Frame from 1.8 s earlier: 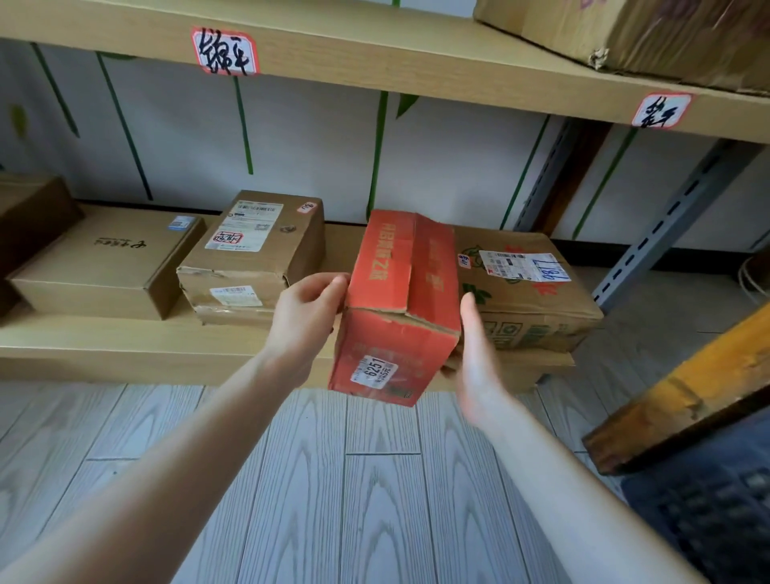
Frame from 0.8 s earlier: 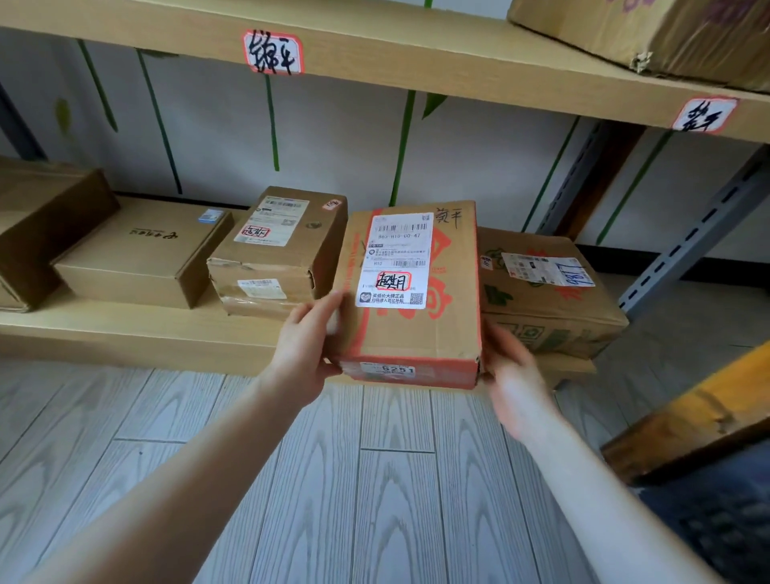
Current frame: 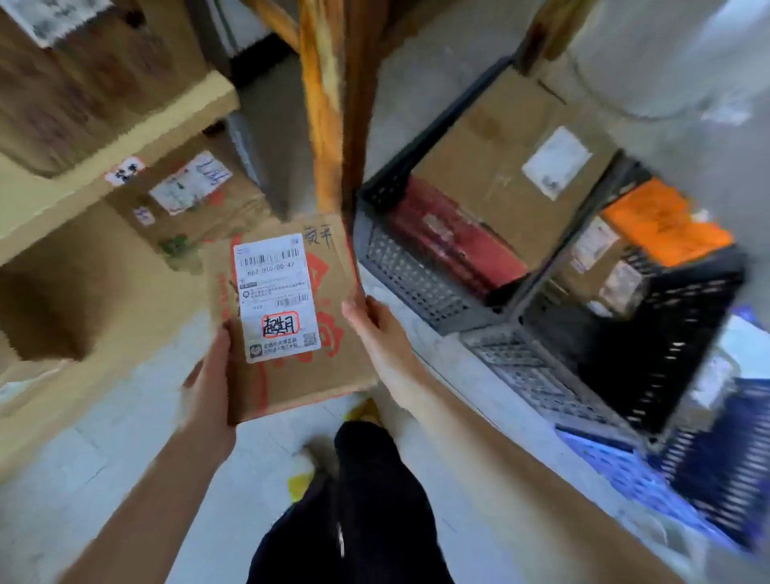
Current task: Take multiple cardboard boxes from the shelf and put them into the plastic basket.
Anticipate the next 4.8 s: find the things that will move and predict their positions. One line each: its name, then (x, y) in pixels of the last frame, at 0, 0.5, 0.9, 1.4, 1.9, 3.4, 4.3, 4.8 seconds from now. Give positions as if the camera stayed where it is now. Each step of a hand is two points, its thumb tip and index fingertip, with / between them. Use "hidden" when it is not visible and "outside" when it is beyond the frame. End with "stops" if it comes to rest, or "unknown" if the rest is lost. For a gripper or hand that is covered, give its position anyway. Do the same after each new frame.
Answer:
red and brown cardboard box: (292, 315) (698, 312) (580, 327) (553, 312) stops
small brown box with white label and red-edged sticker: outside outside outside outside outside outside (383, 396) (719, 331)
left hand: (229, 324)/(251, 332) (642, 296)/(617, 309) (551, 321)/(538, 313) (564, 312)/(545, 308) (274, 364)/(274, 384) outside (339, 426)/(326, 384) (652, 328)/(635, 324)
right hand: (340, 298)/(337, 306) (745, 341)/(723, 337) (598, 349)/(588, 348) (597, 330)/(587, 328) (399, 343)/(404, 338) (39, 358)/(44, 362) (427, 417)/(420, 406) (728, 363)/(721, 365)

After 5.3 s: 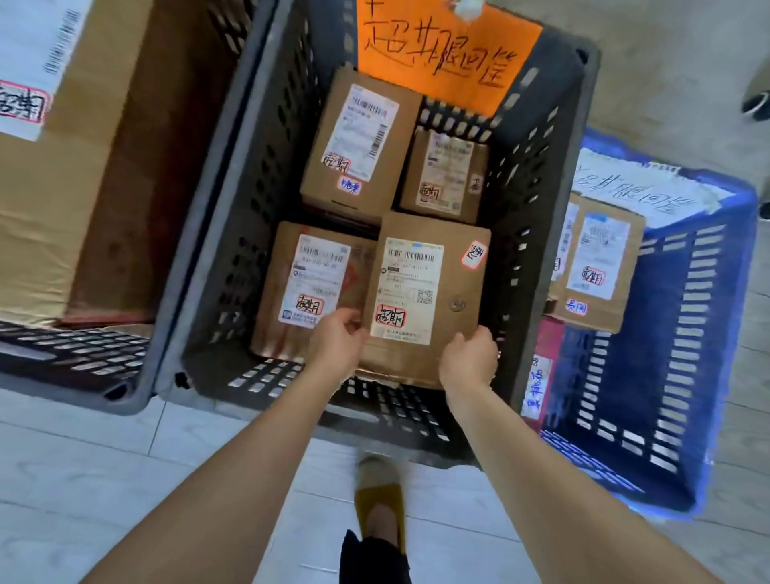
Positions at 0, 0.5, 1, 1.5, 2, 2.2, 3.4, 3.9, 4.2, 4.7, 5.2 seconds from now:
left hand: (365, 325)/(358, 311) (371, 340)/(368, 327) (357, 316)/(356, 316) (7, 506)/(46, 474) unknown
right hand: (464, 335)/(467, 328) (419, 360)/(436, 319) (411, 356)/(399, 308) (135, 451)/(177, 415) outside outside outside outside outside outside outside

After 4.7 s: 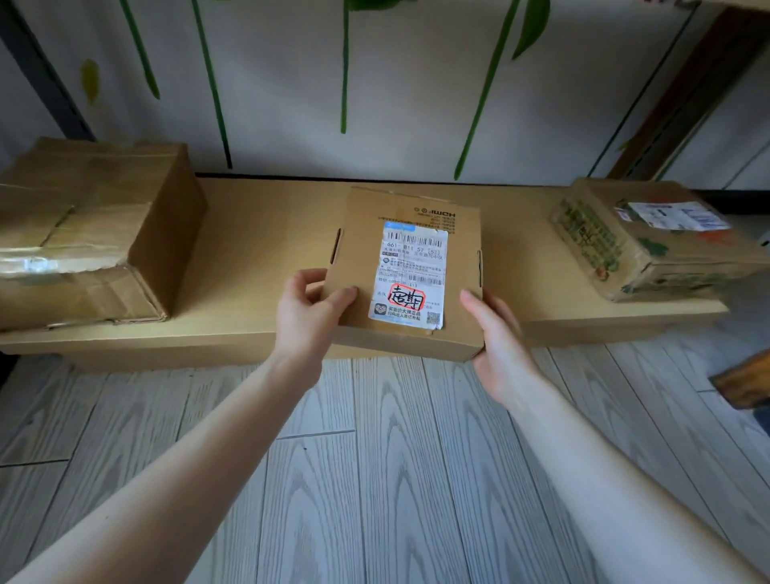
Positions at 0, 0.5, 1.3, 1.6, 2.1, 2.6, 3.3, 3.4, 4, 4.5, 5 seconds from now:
flat brown box with black logo: (407, 272) (653, 303) hidden hidden hidden hidden hidden hidden hidden hidden hidden
left hand: (351, 283)/(333, 272) (564, 268)/(538, 278) unknown
right hand: (455, 296)/(462, 286) (750, 354)/(732, 362) unknown

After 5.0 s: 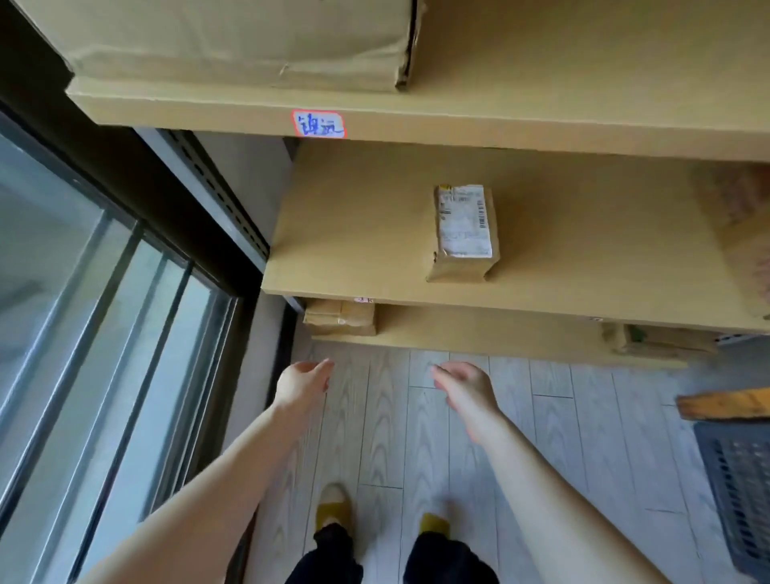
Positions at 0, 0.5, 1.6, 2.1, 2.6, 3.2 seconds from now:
large worn taped cardboard box: (340, 317) (340, 317) (366, 335) (364, 333) (355, 331) (342, 312)
left hand: (331, 359)/(329, 375) (317, 322)/(310, 334) (346, 335)/(343, 334) (340, 342)/(343, 337) (320, 336)/(321, 340) (310, 317)/(312, 322)
right hand: (430, 367)/(434, 369) (370, 311)/(385, 304) (385, 328)/(388, 317) (405, 347)/(405, 330) (392, 332)/(380, 330) (376, 307)/(365, 311)

